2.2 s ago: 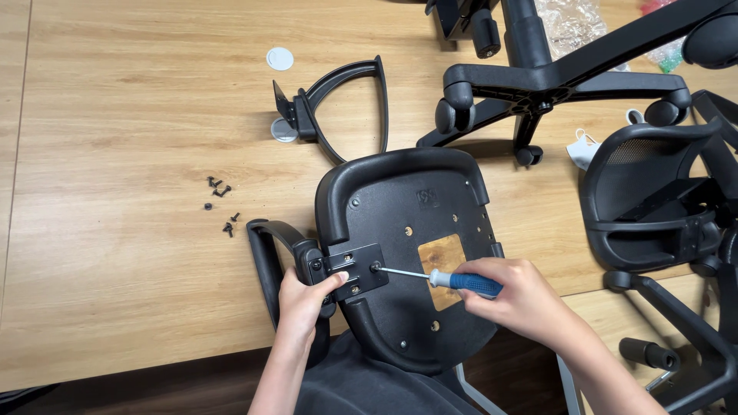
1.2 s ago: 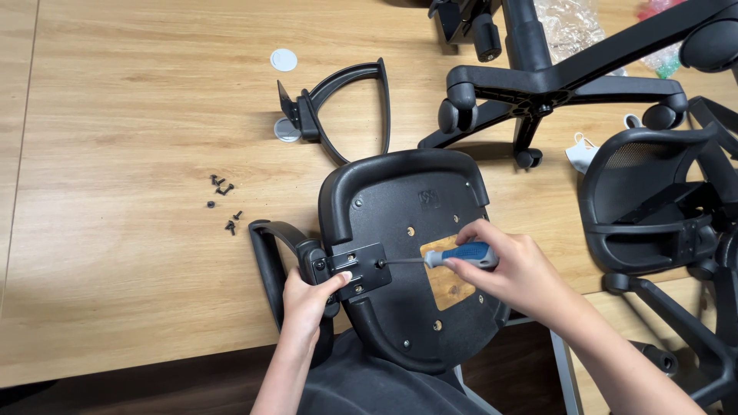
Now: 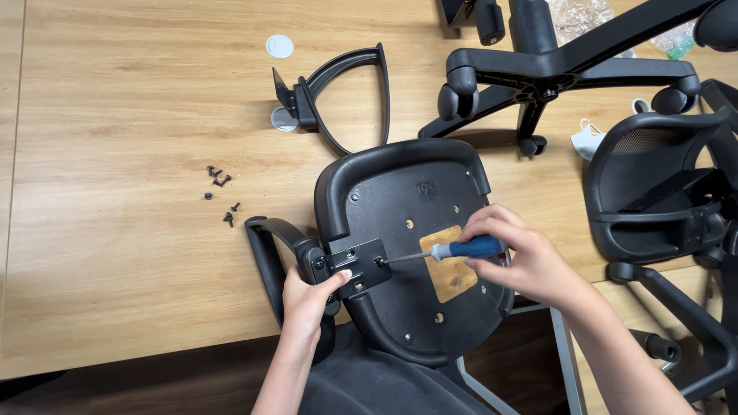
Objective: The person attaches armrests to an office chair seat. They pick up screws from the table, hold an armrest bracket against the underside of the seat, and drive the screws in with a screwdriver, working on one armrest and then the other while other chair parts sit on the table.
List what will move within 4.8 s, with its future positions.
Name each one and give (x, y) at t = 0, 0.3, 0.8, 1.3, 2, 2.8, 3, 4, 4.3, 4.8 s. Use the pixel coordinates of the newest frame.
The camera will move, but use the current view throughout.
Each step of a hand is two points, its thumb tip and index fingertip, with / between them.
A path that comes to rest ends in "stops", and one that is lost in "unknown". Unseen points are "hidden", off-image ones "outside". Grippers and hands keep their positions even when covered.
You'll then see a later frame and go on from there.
blue and gray screwdriver: (446, 250) (446, 253) (457, 252) (471, 254) (457, 255) (458, 258) (456, 258) (436, 266) stops
right hand: (462, 263)/(463, 241) (459, 252)/(468, 236) (485, 238)/(483, 239) (495, 250)/(496, 241) (479, 248)/(479, 242) (481, 252)/(480, 245) (480, 252)/(478, 244) (443, 271)/(451, 251) (444, 272)/(454, 253) (440, 268)/(452, 253)

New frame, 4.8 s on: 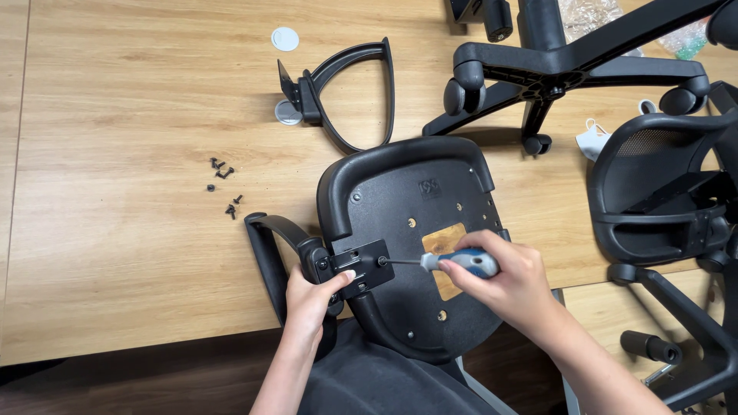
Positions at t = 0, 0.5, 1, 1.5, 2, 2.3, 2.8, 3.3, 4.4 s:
blue and gray screwdriver: (439, 262) (425, 246) (427, 240) (431, 246) (447, 246) (470, 241) (529, 261) (544, 215) (498, 217)
small black screw: (382, 261) (381, 259) (381, 259) (383, 260) (384, 260) (393, 246) (499, 180) (577, 130) (577, 130)
right hand: (445, 265)/(458, 250) (432, 254)/(435, 226) (432, 240)/(443, 215) (434, 251)/(439, 233) (459, 254)/(465, 233) (492, 243)/(501, 222) (551, 222)/(551, 228) (524, 212)/(530, 218) (482, 217)/(489, 218)

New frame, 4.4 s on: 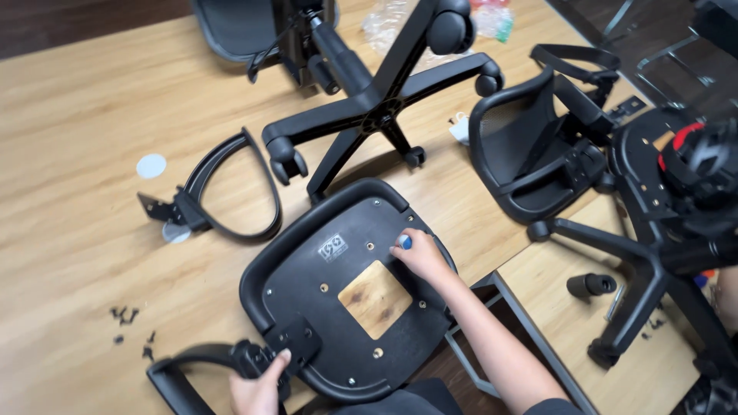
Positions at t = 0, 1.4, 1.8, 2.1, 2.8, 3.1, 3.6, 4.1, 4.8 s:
blue and gray screwdriver: (405, 242) hidden (463, 171) (460, 179) (448, 161) (417, 209) (360, 309) (319, 344) (298, 331)
black armrest with metal bracket: (236, 360) (297, 297) (287, 314) (290, 318) (279, 328) (253, 359) outside outside outside
small black screw: (451, 121) hidden hidden hidden hidden hidden (339, 317) hidden hidden
left hand: (285, 353)/(263, 356) (355, 294)/(309, 289) (347, 307)/(298, 306) (348, 309)/(302, 309) (336, 314)/(298, 317) (309, 346)/(279, 345) (257, 413)/outside outside outside
right hand: (390, 248)/(398, 246) (419, 124)/(425, 117) (420, 122)/(421, 117) (439, 124)/(438, 121) (428, 148)/(435, 148) (398, 219)/(401, 214) (344, 321)/(346, 312) (297, 357)/(297, 342) (262, 359)/(259, 350)

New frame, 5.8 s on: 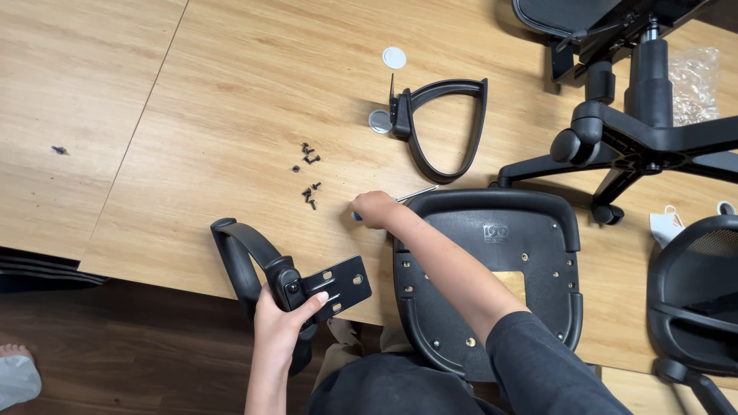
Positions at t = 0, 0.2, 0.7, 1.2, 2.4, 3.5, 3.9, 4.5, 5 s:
blue and gray screwdriver: (390, 204) (390, 203) (419, 180) (435, 168) (474, 176) (363, 171) (355, 180) (407, 180) (511, 284)
black armrest with metal bracket: (277, 272) (278, 273) (289, 278) (352, 282) (402, 285) (395, 277) stops
black chair seat: (488, 282) (488, 282) (481, 276) (493, 284) (532, 295) (498, 287) (496, 282) (496, 296) (501, 285)
small black screw: hidden hidden (366, 215) (366, 215) (366, 215) (355, 216) (376, 230) (419, 258) (471, 291)
left hand: (322, 294)/(299, 282) (323, 296)/(301, 285) (334, 307)/(312, 289) (396, 321)/(371, 292) (447, 317)/(420, 298) (447, 303)/(411, 290) (447, 299)/(411, 286) (438, 301)/(417, 283) (435, 299)/(416, 282)
right hand: (369, 217)/(360, 216) (366, 221)/(360, 215) (418, 224)/(397, 216) (431, 217)/(420, 214) (471, 232)/(461, 233) (363, 212)/(345, 210) (355, 212)/(341, 218) (369, 232)/(360, 223) (486, 294)/(489, 281)

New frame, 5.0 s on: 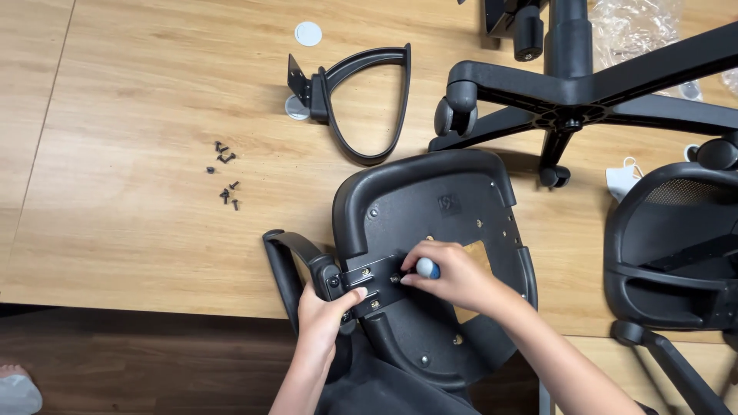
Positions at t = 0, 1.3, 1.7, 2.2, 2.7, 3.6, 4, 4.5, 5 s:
blue and gray screwdriver: (429, 269) (391, 281) (387, 279) (385, 278) (389, 278) (388, 277) (394, 277) stops
small black screw: (395, 279) hidden hidden hidden hidden hidden (369, 268) hidden hidden
right hand: (405, 281)/(407, 267) (373, 285)/(370, 271) (369, 280)/(380, 275) (363, 279)/(380, 274) (371, 279)/(374, 270) (367, 278)/(384, 273) (369, 277)/(381, 271) (369, 277)/(370, 264) (370, 275)/(385, 270)

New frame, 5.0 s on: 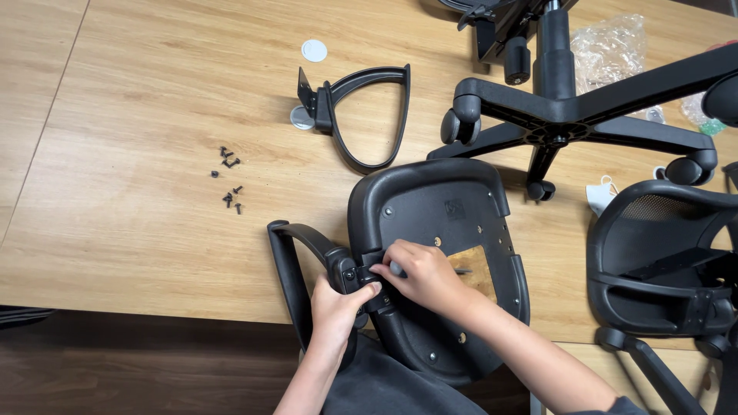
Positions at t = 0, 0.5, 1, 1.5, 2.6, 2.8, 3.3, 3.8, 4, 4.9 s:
blue and gray screwdriver: (401, 269) (406, 269) (407, 268) (448, 253) (451, 259) (450, 258) (452, 252) (451, 252) (454, 250) (440, 248)
left hand: (378, 283)/(354, 272) (377, 282)/(354, 272) (375, 281)/(354, 269) (376, 279)/(358, 270) (377, 274)/(357, 261) stops
right hand: (377, 270)/(392, 265) (380, 271)/(384, 262) (381, 271)/(391, 262) (442, 259)/(447, 241) (469, 269)/(484, 242) (469, 266)/(482, 241) (470, 248)/(482, 232) (464, 253)/(469, 238) (470, 242)/(474, 235) (447, 262)/(457, 230)

